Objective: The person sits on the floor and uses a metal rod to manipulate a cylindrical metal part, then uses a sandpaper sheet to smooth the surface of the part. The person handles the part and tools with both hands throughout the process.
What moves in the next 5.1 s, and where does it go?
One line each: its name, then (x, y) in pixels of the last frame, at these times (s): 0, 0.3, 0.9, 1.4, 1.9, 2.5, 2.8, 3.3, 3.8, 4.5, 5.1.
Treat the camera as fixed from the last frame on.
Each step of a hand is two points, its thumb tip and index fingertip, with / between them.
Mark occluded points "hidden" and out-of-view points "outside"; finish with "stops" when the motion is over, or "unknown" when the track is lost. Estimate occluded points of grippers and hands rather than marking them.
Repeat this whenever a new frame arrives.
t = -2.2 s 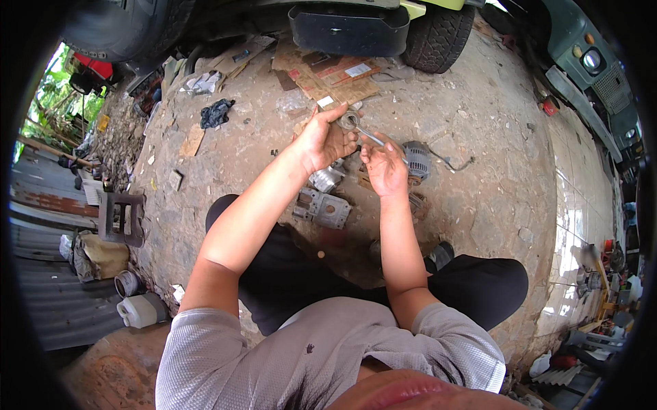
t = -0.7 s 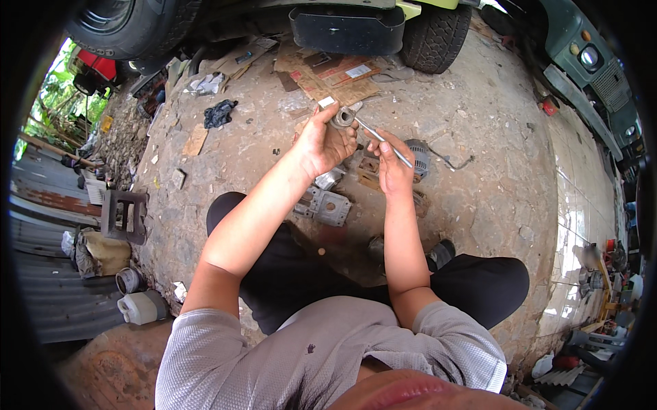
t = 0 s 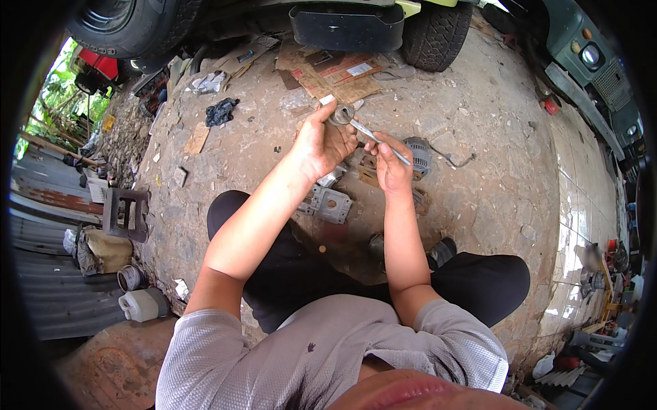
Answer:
cylindrical metal part: (343, 115) (341, 113) (341, 110) (328, 102) (329, 102) (332, 102) (337, 107) (337, 107) (345, 107) stops
thin metal rod: (380, 141) (377, 142) (382, 138) (377, 139) (376, 140) (379, 143) (380, 139) (378, 135) (374, 136) (364, 139) (364, 140)
left hand: (331, 101)/(350, 107) (329, 99)/(349, 105) (333, 97)/(345, 100) (353, 111)/(340, 93) (354, 108)/(339, 87) (356, 115)/(339, 85) (364, 128)/(342, 91) (358, 122)/(341, 93) (362, 119)/(340, 88) (358, 121)/(348, 96) (357, 120)/(346, 95)
right hand: (382, 147)/(373, 136) (383, 146)/(372, 136) (388, 139)/(375, 128) (380, 138)/(369, 127) (381, 142)/(370, 129) (384, 147)/(373, 132) (383, 140)/(372, 128) (384, 134)/(374, 125) (381, 139)/(370, 126) (366, 143)/(353, 131) (364, 145)/(359, 135)

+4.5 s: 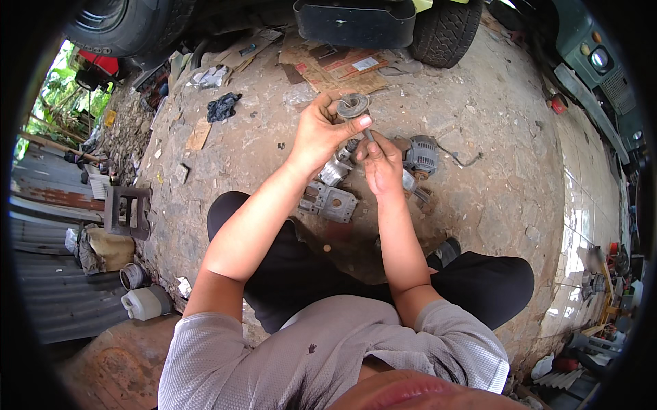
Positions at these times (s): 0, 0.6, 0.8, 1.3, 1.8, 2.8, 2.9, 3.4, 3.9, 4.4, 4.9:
cylindrical metal part: (352, 106) (352, 107) (351, 107) (354, 109) (348, 102) (327, 93) (323, 94) (315, 102) stops
thin metal rod: (373, 140) (373, 141) (374, 139) (375, 142) (374, 138) (365, 123) (370, 119) (350, 119) (348, 113) (352, 115) (356, 117)
left hand: (368, 123)/(357, 95) (367, 123)/(355, 95) (366, 122)/(354, 95) (370, 126)/(355, 96) (366, 116)/(349, 91) (338, 96)/(334, 87) (328, 91)/(332, 90) (307, 93)/(316, 98) (302, 90)/(306, 94) (302, 89)/(305, 93) (300, 91)/(304, 98)
right hand: (375, 145)/(361, 131) (373, 147)/(367, 136) (373, 146)/(373, 134) (374, 147)/(367, 139) (376, 142)/(369, 134) (386, 131)/(378, 128) (382, 132)/(384, 124) (364, 130)/(367, 127) (364, 126)/(369, 124) (371, 124)/(374, 121) (371, 127)/(375, 126)

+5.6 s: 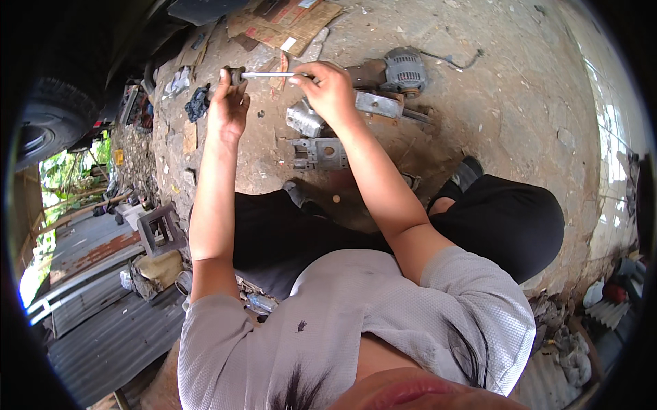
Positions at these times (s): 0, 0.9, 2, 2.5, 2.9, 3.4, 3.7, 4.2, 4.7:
thin metal rod: (273, 75) (277, 73) hidden hidden hidden hidden hidden hidden (301, 66)
left hand: (220, 73)/(231, 79) (224, 70)/(232, 69) (239, 62)/(248, 62) (242, 66)/(249, 65) (243, 66)/(248, 65) (247, 68)/(250, 67) stops
right hand: (291, 77)/(298, 72) (295, 74)/(301, 71) (330, 65)/(329, 60) (321, 72)/(320, 64) (323, 67)/(322, 62) (330, 67)/(331, 60) (332, 68)/(333, 63) (335, 62)/(335, 63) (329, 64)/(334, 62)

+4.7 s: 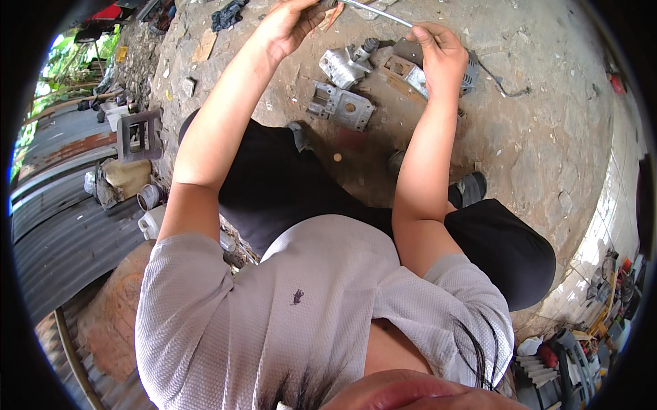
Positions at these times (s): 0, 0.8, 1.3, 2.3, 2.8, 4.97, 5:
cylindrical metal part: hidden outside outside (339, 11) (334, 8) (323, 35) (323, 37)
thin metal rod: (382, 13) (396, 42) (391, 33) (408, 26) (452, 13) (396, 35) (395, 35)
left hand: outside outside outside outside/(341, 4) (340, 11)/(337, 3) (312, 15)/(321, 20) (311, 15)/(321, 20)
right hand: (412, 26)/(415, 27) (425, 27)/(424, 28) (437, 27)/(433, 25) (459, 33)/(453, 30) (481, 42)/(476, 38) (415, 30)/(399, 28) (415, 30)/(400, 28)

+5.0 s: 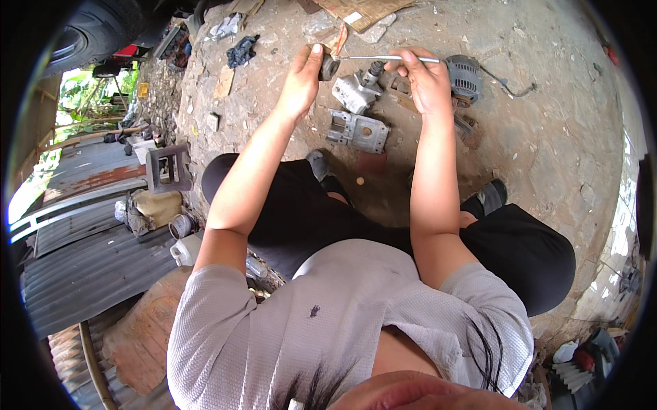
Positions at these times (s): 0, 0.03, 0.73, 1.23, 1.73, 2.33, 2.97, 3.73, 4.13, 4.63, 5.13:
cylindrical metal part: (327, 67) (328, 68) (315, 66) (304, 64) (304, 42) (380, 72) (393, 105) (389, 103) (386, 105) (394, 106) (393, 104)
thin metal rod: (390, 57) (389, 58) (372, 109) hidden hidden hidden hidden hidden hidden hidden hidden
reddish sandpaper sheet: (371, 162) (371, 162) (371, 162) (371, 162) (390, 143) (432, 103) (408, 90) (402, 104) (391, 102) (417, 101) (397, 99)
left hand: (313, 49)/(323, 52) (312, 49)/(323, 52) (300, 28)/(305, 25) (276, 29)/(301, 23) (285, 27)/(305, 28) (371, 59)/(383, 61) (385, 87)/(397, 87) (384, 85)/(395, 88) (384, 87)/(396, 91) (390, 88)/(395, 94) (391, 89)/(396, 92)
right hand: (406, 50)/(393, 50) (406, 49)/(393, 50) (367, 117)/(374, 115) (373, 164)/(369, 158) (373, 165)/(373, 161) (422, 103)/(433, 99) (421, 123)/(410, 89) (406, 119)/(397, 90) (406, 123)/(392, 93) (405, 114)/(410, 108) (405, 119)/(403, 91)

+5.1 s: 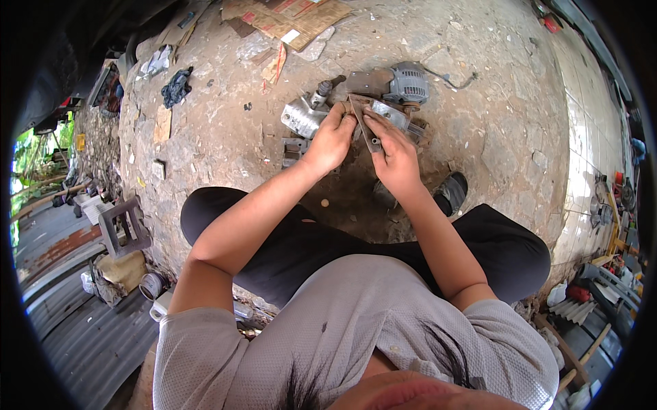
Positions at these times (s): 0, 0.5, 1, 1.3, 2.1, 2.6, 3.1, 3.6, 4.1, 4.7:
cylindrical metal part: (356, 128) (356, 125) (356, 123) (355, 120) (357, 124) (355, 126) (358, 126) (363, 139) (365, 141) (358, 124)
reddish sandpaper sheet: (361, 123) (375, 115) (377, 115) (377, 114) (375, 116) (367, 115) (366, 113) (373, 116) (379, 114) (373, 125)
left hand: (353, 114)/(357, 115) (351, 110)/(356, 111) (351, 108)/(355, 111) (352, 110)/(354, 111) (352, 109)/(356, 111) (348, 111)/(359, 112) (347, 110)/(360, 111) (356, 119)/(368, 123) (362, 121)/(367, 125) (353, 114)/(350, 110)
right hand: (373, 142)/(369, 116) (373, 134)/(378, 133) (377, 133)/(376, 125) (376, 132)/(378, 126) (375, 135)/(378, 121) (380, 140)/(372, 114) (379, 136)/(374, 114) (372, 129)/(375, 121) (380, 126)/(378, 117) (379, 132)/(374, 118)

